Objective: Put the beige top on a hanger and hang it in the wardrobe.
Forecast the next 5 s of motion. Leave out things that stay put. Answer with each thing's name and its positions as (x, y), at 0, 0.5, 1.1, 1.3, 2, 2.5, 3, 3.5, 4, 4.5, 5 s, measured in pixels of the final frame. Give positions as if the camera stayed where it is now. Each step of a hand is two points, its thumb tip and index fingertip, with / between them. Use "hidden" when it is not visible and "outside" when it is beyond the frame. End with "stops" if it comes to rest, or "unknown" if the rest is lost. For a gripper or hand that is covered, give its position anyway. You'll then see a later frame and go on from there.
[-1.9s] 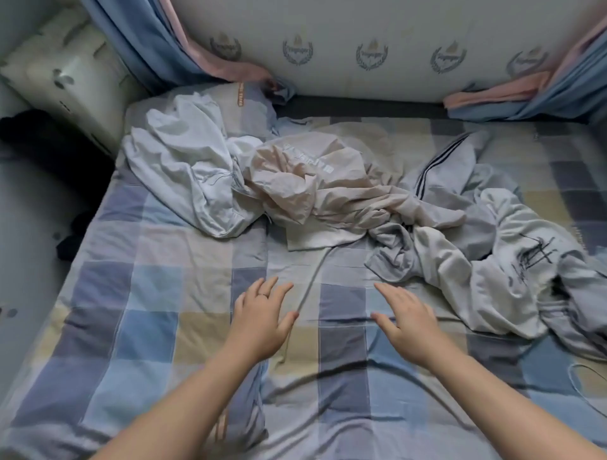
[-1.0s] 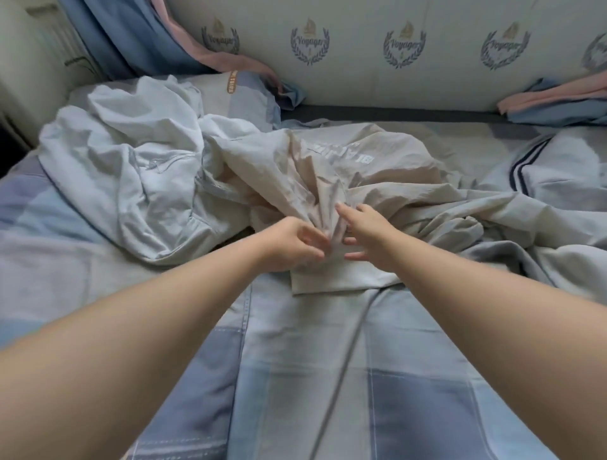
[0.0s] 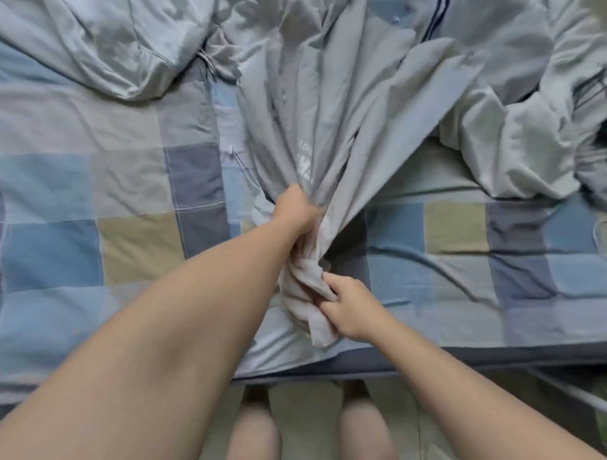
beige zip-up top: (327, 152) (340, 220) (341, 272) (337, 272) (358, 278) hidden hidden hidden hidden hidden hidden
left hand: (326, 207)/(301, 197) (312, 385)/(310, 377) (332, 240)/(336, 208) (344, 224)/(352, 196) (319, 240)/(319, 234) unknown
right hand: (324, 302)/(321, 298) (332, 243)/(349, 254) (354, 305)/(372, 292) (366, 238)/(378, 208) (407, 232)/(407, 230) unknown

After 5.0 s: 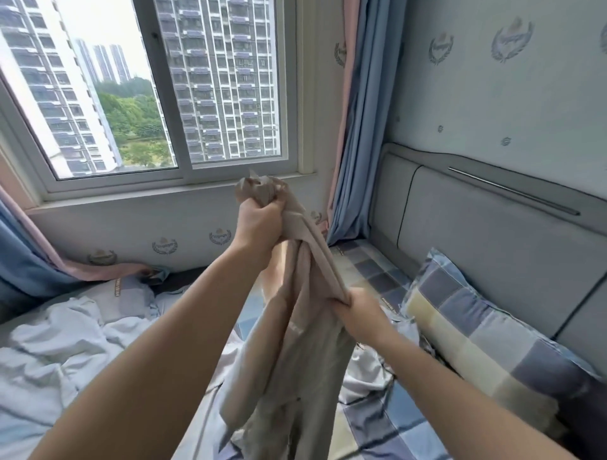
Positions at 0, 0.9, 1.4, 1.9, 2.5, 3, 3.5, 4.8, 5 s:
beige zip-up top: (289, 332) (341, 364) (309, 375) (321, 354) (307, 407) (279, 402) (298, 444) outside outside
left hand: (284, 195)/(285, 197) (308, 287)/(314, 290) (291, 295)/(286, 295) (278, 332)/(275, 370) (270, 316)/(268, 320) (252, 320)/(272, 309) (247, 372)/(263, 376) (199, 427)/(211, 441) outside
right hand: (331, 304)/(328, 310) (363, 251)/(380, 239) (330, 308)/(329, 306) (320, 318)/(315, 319) (334, 393)/(333, 400) (282, 399)/(278, 413) (353, 401)/(361, 409) outside outside

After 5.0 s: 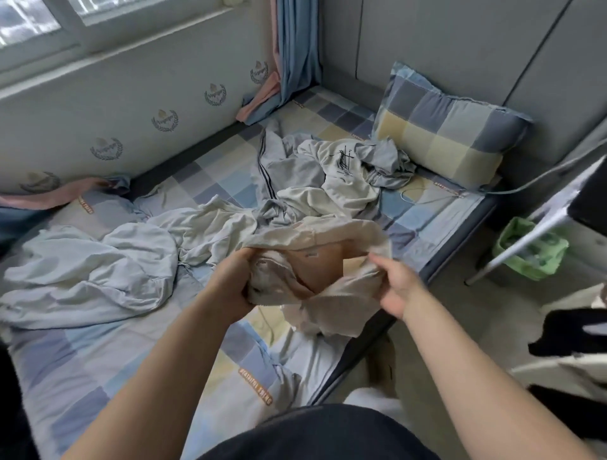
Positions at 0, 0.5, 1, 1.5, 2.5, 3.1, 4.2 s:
beige zip-up top: (318, 275) (531, 459) hidden hidden hidden hidden hidden
left hand: (260, 251)/(275, 251) (471, 322)/(471, 322) unknown
right hand: (365, 259)/(357, 261) outside unknown

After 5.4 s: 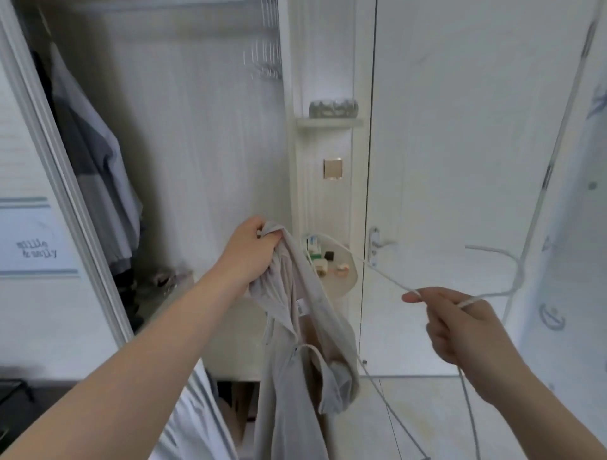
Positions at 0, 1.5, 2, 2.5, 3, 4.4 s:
beige zip-up top: (299, 346) outside outside outside outside outside
white wire hanger: (417, 318) outside (383, 450) (339, 450) outside outside
left hand: (277, 232)/(272, 242) outside (365, 450)/(376, 457) (316, 446)/(324, 453) outside outside
right hand: (426, 294)/(408, 300) outside outside outside outside outside

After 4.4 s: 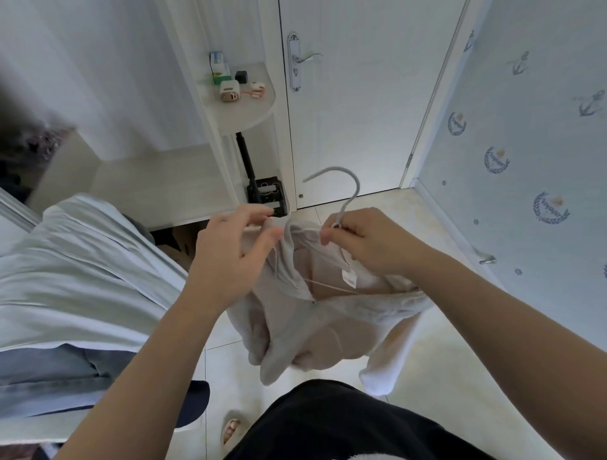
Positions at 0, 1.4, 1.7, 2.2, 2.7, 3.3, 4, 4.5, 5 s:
beige zip-up top: (318, 308) (288, 272) (267, 264) (277, 269) (301, 275) (314, 293) (297, 279) (293, 299) (264, 281)
white wire hanger: (341, 266) (286, 192) (228, 181) (264, 218) (286, 201) (302, 237) (307, 213) (295, 214) (230, 174)
left hand: (273, 225)/(275, 217) (234, 200)/(245, 194) (180, 196)/(191, 204) (211, 217)/(220, 222) (235, 199)/(247, 198) (212, 188)/(236, 170) (221, 217)/(228, 218) (241, 209)/(243, 231) (173, 177)/(165, 206)
right hand: (320, 229)/(327, 248) (353, 165)/(328, 166) (369, 189)/(382, 200) (374, 190)/(366, 196) (321, 201)/(310, 194) (308, 220)/(314, 231) (310, 189)/(316, 208) (297, 172)/(303, 199) (326, 187)/(331, 201)

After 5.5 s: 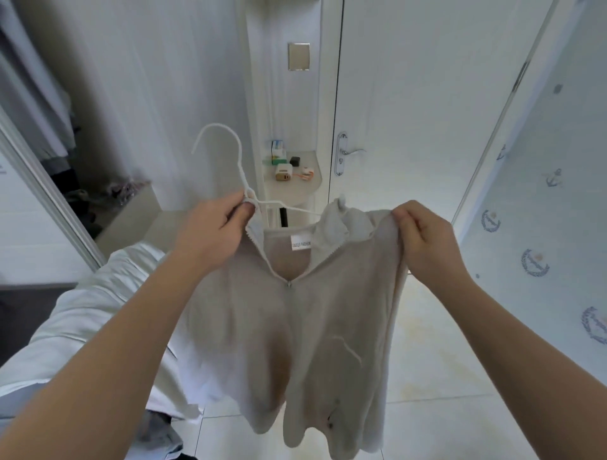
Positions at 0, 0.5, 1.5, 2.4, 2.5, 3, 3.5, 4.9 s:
beige zip-up top: (294, 322) (281, 294) (176, 88) outside outside outside outside outside
white wire hanger: (256, 213) (261, 181) outside outside outside outside outside outside
left hand: (249, 202)/(250, 216) (249, 161)/(263, 175) outside outside outside outside outside outside
right hand: (396, 215)/(389, 229) (336, 204)/(340, 221) outside outside outside outside outside outside

